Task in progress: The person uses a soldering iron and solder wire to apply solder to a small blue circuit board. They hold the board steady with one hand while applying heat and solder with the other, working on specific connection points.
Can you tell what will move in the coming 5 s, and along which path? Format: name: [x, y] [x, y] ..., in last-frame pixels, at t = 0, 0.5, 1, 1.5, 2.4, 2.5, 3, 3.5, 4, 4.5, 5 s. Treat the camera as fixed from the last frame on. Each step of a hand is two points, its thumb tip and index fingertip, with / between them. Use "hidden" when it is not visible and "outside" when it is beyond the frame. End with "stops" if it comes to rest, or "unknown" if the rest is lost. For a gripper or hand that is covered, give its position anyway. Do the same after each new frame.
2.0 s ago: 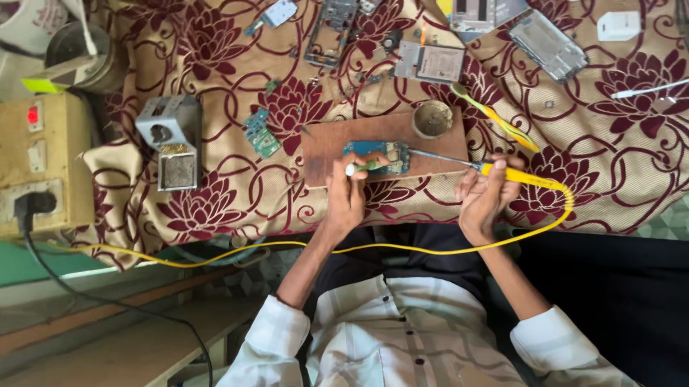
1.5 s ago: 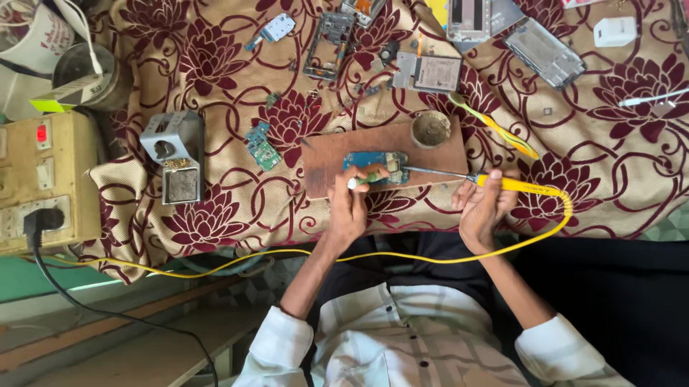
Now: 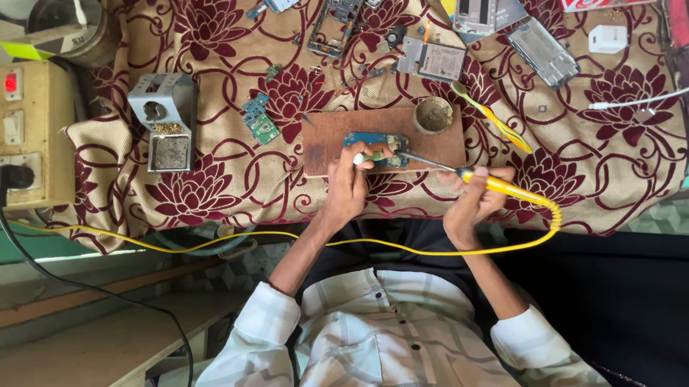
yellow soldering iron: [474, 177] [482, 181] [478, 179] [486, 175] [480, 173] [479, 175] [499, 166] [492, 144] [513, 151] [487, 160] [483, 162]
right hand: [483, 170]/[482, 176] [493, 176]/[492, 176] [489, 170]/[485, 179] [497, 167]/[488, 169] [488, 166]/[487, 174] [489, 166]/[486, 173] [513, 164]/[507, 161] [499, 136]/[501, 143] [531, 145]/[520, 151] [502, 150]/[494, 158] [495, 152]/[490, 160]

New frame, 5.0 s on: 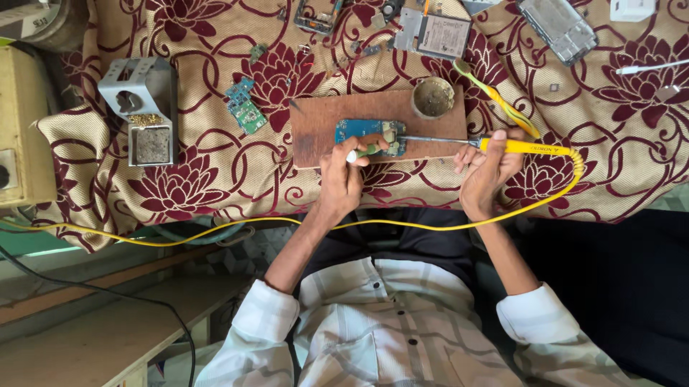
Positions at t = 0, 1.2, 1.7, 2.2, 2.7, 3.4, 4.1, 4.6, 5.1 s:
right hand: [502, 133]/[496, 142] [503, 134]/[491, 134] [495, 131]/[486, 136] stops

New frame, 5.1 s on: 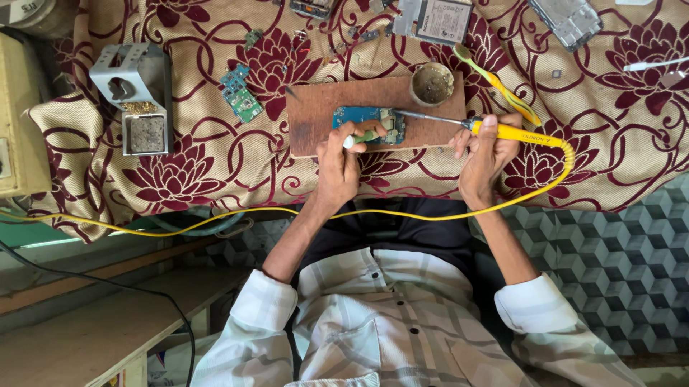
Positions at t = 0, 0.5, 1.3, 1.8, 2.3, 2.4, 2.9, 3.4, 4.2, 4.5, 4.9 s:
yellow soldering iron: [480, 128] [484, 125] [493, 132] [495, 134] [497, 134] [497, 134] [480, 143] [476, 140] [448, 115] [449, 113] [459, 113]
right hand: [492, 118]/[487, 125] [495, 117]/[487, 122] [511, 121]/[504, 125] [510, 123]/[511, 126] [511, 121]/[510, 125] [512, 122]/[508, 129] [493, 128]/[497, 137] [485, 124]/[494, 134] [431, 105]/[451, 120] [429, 97]/[450, 117] [440, 94]/[458, 124]

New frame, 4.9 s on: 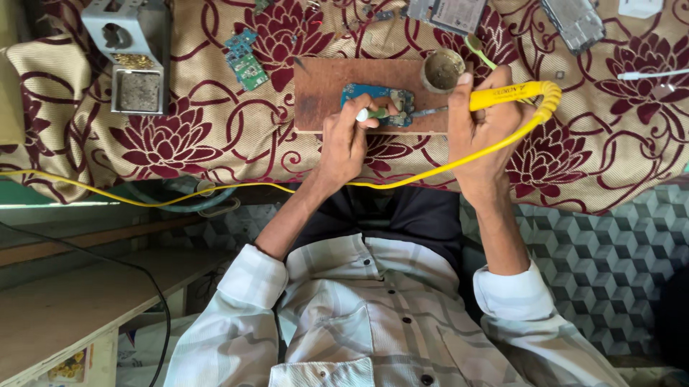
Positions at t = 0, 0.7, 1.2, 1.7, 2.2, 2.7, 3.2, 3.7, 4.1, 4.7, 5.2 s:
yellow soldering iron: [477, 100] [486, 106] [473, 126] [513, 111] [503, 97] [511, 93] [514, 117] [500, 126] [500, 129] [495, 131] [492, 132]
right hand: [459, 78]/[474, 111] [468, 87]/[479, 120] [472, 111]/[477, 131] [525, 101]/[525, 120] [513, 81]/[514, 101] [528, 81]/[522, 96] [539, 108]/[528, 110] [523, 112]/[512, 120] [522, 117]/[512, 126] [520, 119]/[508, 129] [518, 118]/[507, 129]

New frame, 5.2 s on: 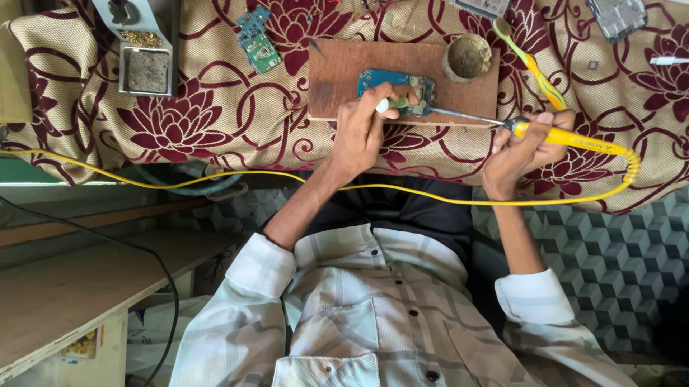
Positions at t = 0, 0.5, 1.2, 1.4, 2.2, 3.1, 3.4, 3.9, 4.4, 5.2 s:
yellow soldering iron: [522, 129] [521, 131] [506, 131] [495, 127] [504, 123] [497, 136] [503, 131] [499, 131] [505, 124] [525, 112]
right hand: [553, 116]/[538, 126] [549, 117]/[537, 127] [521, 116]/[521, 129] [501, 112]/[509, 132] [494, 104]/[508, 128] [482, 114]/[496, 136] [492, 110]/[500, 132] [489, 108]/[500, 130] [503, 106]/[508, 130] [547, 97]/[540, 117]

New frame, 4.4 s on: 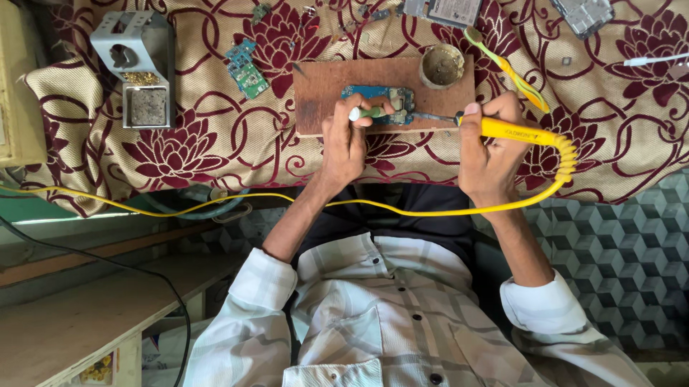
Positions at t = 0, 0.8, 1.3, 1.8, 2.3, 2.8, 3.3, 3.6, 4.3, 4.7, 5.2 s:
yellow soldering iron: [474, 125] [496, 112] [500, 114] [501, 119] [493, 118] [485, 126] [480, 129] [483, 132] [488, 138] [485, 132] [483, 105]
green screwdriver with white cap: [367, 113] [365, 111] [352, 104] [352, 101] [355, 104] [347, 105] [345, 103] [348, 104] [340, 111] [345, 111] [349, 108]
left hand: [362, 109]/[364, 100] [361, 111]/[362, 103] [340, 101]/[343, 96] [342, 100]/[344, 95] [347, 104]/[347, 96] [341, 105]/[341, 96] [341, 104]/[340, 94] [342, 104]/[340, 95] stops
right hand: [469, 109]/[478, 130] [514, 96]/[511, 115] [516, 102]/[511, 107] [517, 108]/[510, 111] [508, 103]/[496, 116] [499, 116]/[484, 131] [492, 119]/[480, 127] [499, 122]/[482, 131] [502, 128]/[493, 127] [497, 121]/[491, 131] [494, 93]/[492, 108]

